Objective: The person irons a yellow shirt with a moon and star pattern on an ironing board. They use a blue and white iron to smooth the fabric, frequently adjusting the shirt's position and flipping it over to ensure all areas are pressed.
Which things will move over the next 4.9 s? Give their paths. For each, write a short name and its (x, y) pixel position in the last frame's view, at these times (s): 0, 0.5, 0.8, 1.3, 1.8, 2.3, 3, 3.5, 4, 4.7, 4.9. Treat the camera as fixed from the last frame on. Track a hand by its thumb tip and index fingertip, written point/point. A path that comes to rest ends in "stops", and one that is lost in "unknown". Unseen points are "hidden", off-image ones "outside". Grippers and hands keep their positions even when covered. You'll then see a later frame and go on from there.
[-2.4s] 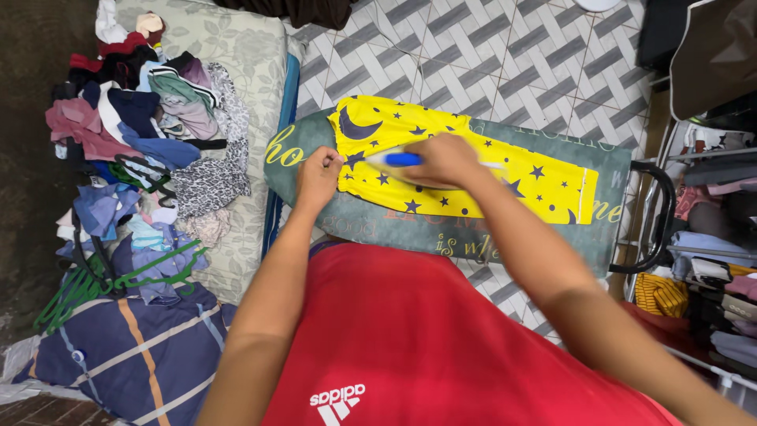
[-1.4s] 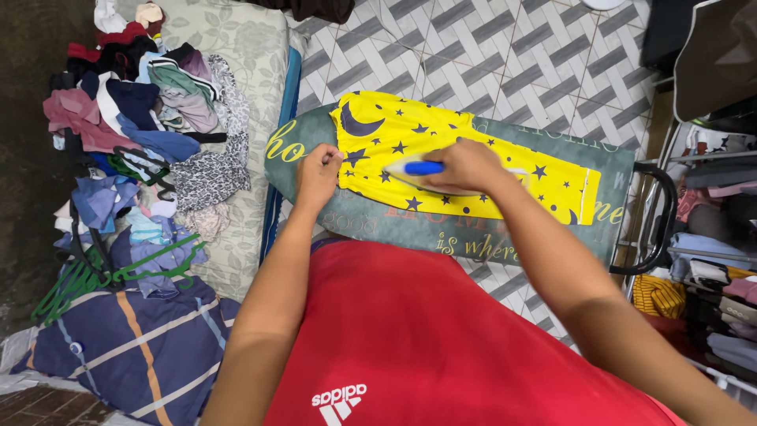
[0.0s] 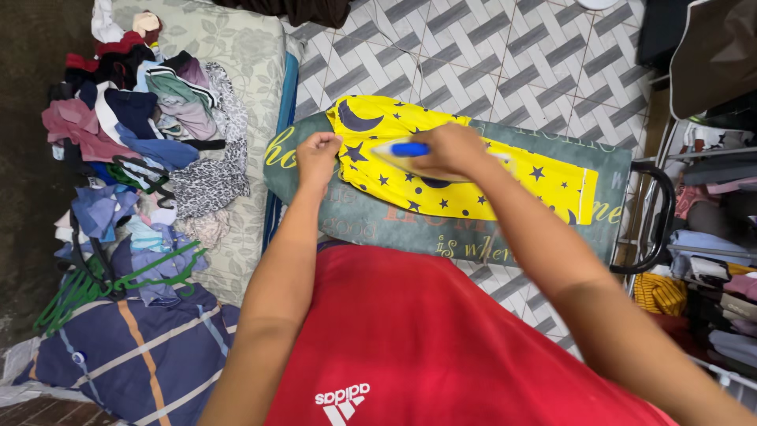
blue and white iron: (427, 156) (414, 157) (415, 155) (429, 156) (427, 159) (438, 166) (403, 170) (424, 183) (434, 183) (395, 179) (430, 178)
left hand: (340, 138)/(339, 137) (339, 138)/(337, 136) (339, 138)/(338, 137) (337, 139)/(337, 137) (346, 161)/(341, 163) (334, 154)/(332, 154) (337, 178)/(329, 156) (335, 180)/(330, 159) stops
right hand: (412, 166)/(410, 146) (402, 163)/(401, 148) (399, 160)/(402, 148) (416, 161)/(415, 144) (414, 167)/(413, 145) (425, 172)/(424, 149) (390, 183)/(392, 164) (406, 192)/(410, 176) (415, 194)/(418, 174) (384, 187)/(388, 171) (413, 193)/(415, 174)

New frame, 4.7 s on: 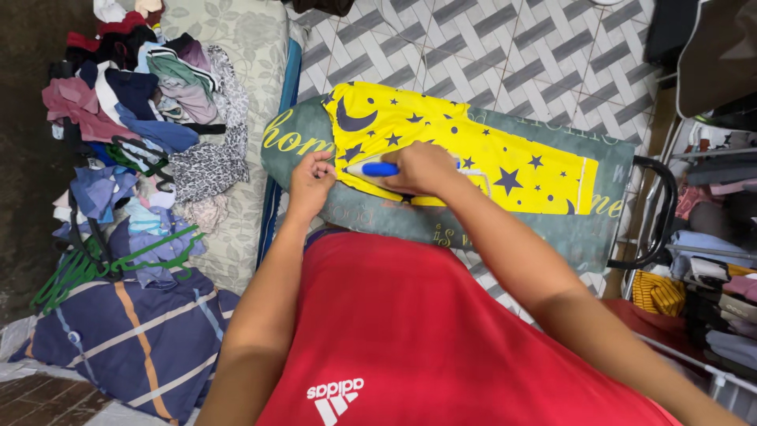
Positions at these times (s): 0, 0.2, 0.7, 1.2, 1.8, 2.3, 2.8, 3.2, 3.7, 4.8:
yellow moon and star patterned garment: (452, 148) (451, 142) (450, 142) (454, 145) (453, 146) (452, 149) (482, 161) stops
blue and white iron: (399, 175) (435, 175) (420, 185) (406, 191) (421, 183) (411, 179) (488, 175) (518, 187) (551, 210) (600, 198)
left hand: (334, 172)/(330, 154) (332, 173)/(331, 154) (335, 174)/(333, 155) (334, 171)/(332, 154) (334, 172)/(332, 154) (331, 169)/(330, 155) (412, 192)/(417, 181) (452, 211)/(461, 198) (467, 223)/(472, 184) (472, 213)/(477, 175)
right hand: (387, 183)/(392, 166) (417, 189)/(419, 170) (403, 197)/(408, 181) (388, 202)/(397, 189) (402, 191)/(412, 180) (395, 188)/(401, 170) (480, 172)/(489, 161) (512, 179)/(523, 174) (546, 203)/(552, 191) (608, 182)/(622, 186)

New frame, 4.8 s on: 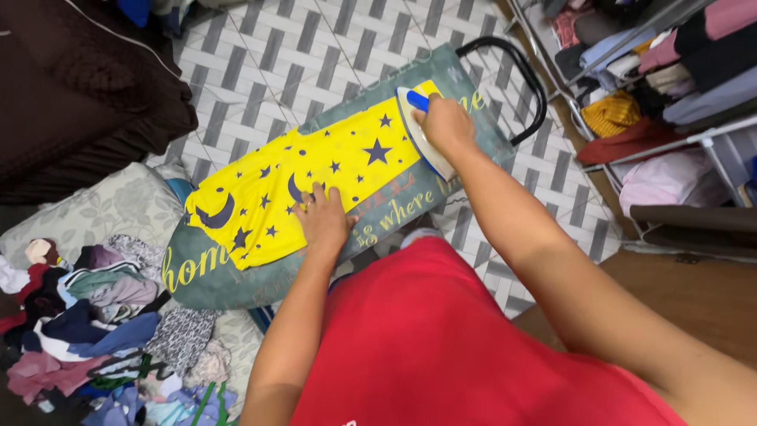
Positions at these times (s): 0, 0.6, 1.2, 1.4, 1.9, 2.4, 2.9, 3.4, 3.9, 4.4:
yellow moon and star patterned garment: (313, 169) (313, 169) (313, 169) (313, 169) (313, 169) (313, 169) (313, 169) (313, 169) (322, 187) (331, 193)
blue and white iron: (426, 128) (457, 167) (445, 127) (468, 155) (440, 106) (499, 125) (496, 110) (502, 105) (538, 94) (538, 94)
left hand: (355, 220)/(332, 192) (395, 200)/(379, 159) (409, 194)/(397, 150) (409, 194)/(398, 150) (410, 190)/(398, 148) (415, 178)/(406, 137) (458, 181)/(439, 133) (461, 183)/(441, 141) (331, 244)/(318, 231) (268, 286)/(258, 273)
right hand: (415, 115)/(431, 107) (450, 153)/(464, 146) (442, 111)/(451, 100) (466, 140)/(476, 127) (438, 90)/(449, 78) (504, 104)/(514, 95) (502, 91)/(509, 87) (499, 97)/(501, 73) (451, 152)/(435, 143) (453, 151)/(452, 145)

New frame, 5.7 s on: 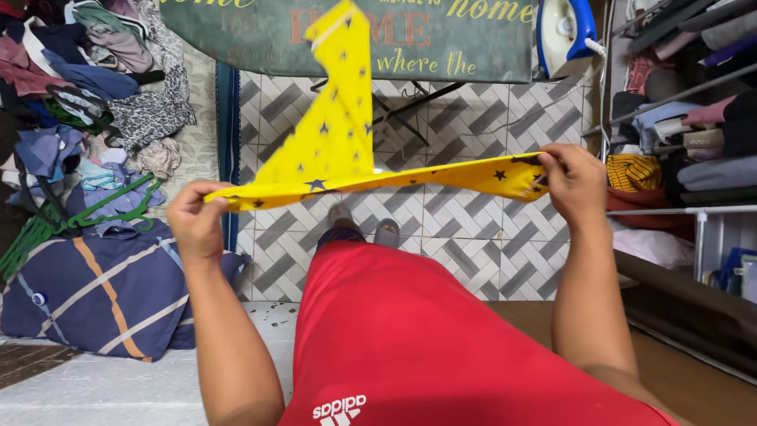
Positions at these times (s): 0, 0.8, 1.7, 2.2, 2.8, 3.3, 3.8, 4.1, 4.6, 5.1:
yellow moon and star patterned garment: (349, 172) (366, 158) outside outside outside outside outside outside stops
left hand: (221, 197)/(220, 186) (232, 131)/(227, 124) outside/(264, 3) outside (287, 2)/(277, 7) outside/(260, 1) outside outside (403, 29)/(412, 9) (436, 36)/(445, 28)
right hand: (544, 155)/(546, 148) (558, 132)/(566, 136) (533, 20)/(542, 25) outside (511, 46)/(521, 51) (513, 34)/(524, 38) (506, 24)/(510, 2) (503, 24)/outside (498, 39)/(507, 24) (516, 24)/(520, 9)

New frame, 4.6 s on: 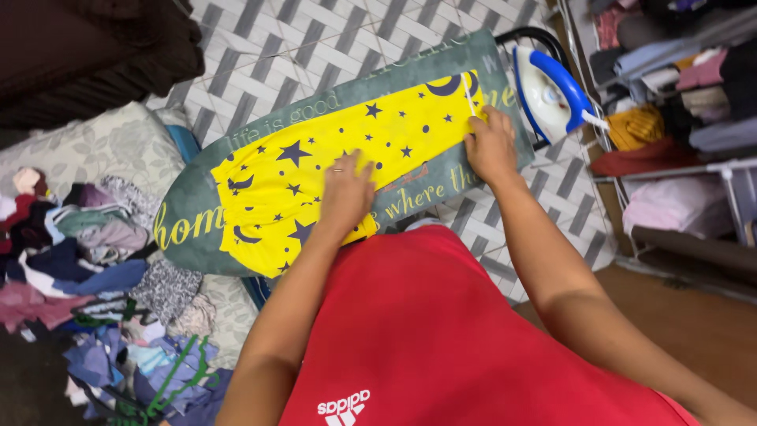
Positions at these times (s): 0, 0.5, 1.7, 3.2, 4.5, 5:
blue and white iron: (550, 95) (550, 95) (463, 140) (459, 101) (463, 101) (462, 150)
left hand: (372, 187)/(371, 163) (408, 178)/(412, 164) (415, 186)/(390, 127) (416, 185)/(397, 125) (419, 185)/(398, 122) (400, 203)/(379, 139)
right hand: (467, 139)/(470, 121) (482, 127)/(480, 111) (471, 134)/(469, 94) (464, 90)/(458, 55) (468, 86)/(466, 51) (464, 138)/(467, 103)

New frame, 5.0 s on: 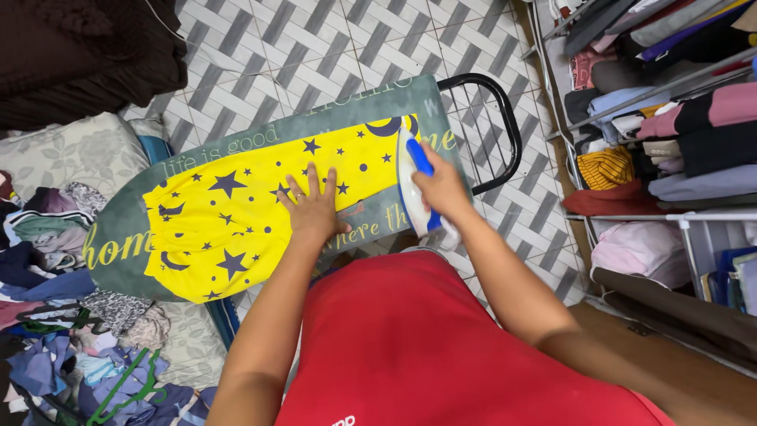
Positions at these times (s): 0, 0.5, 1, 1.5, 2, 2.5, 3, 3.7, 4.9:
blue and white iron: (421, 183) (423, 191) (417, 178) (411, 137) (403, 147) (407, 198) (398, 198) (382, 211) (364, 218)
left hand: (349, 233)/(332, 168) (350, 236)/(333, 171) (352, 240)/(336, 175) (354, 242)/(338, 177) (355, 241)/(338, 177) (355, 239)/(339, 175) (354, 243)/(333, 179) (317, 259)/(281, 202) (315, 257)/(279, 200)
right hand: (413, 176)/(419, 142) (420, 190)/(425, 157) (414, 171)/(416, 137) (402, 128)/(405, 97) (392, 134)/(396, 100) (402, 195)/(403, 162) (391, 191)/(392, 157) (380, 212)/(379, 180) (358, 215)/(358, 181)

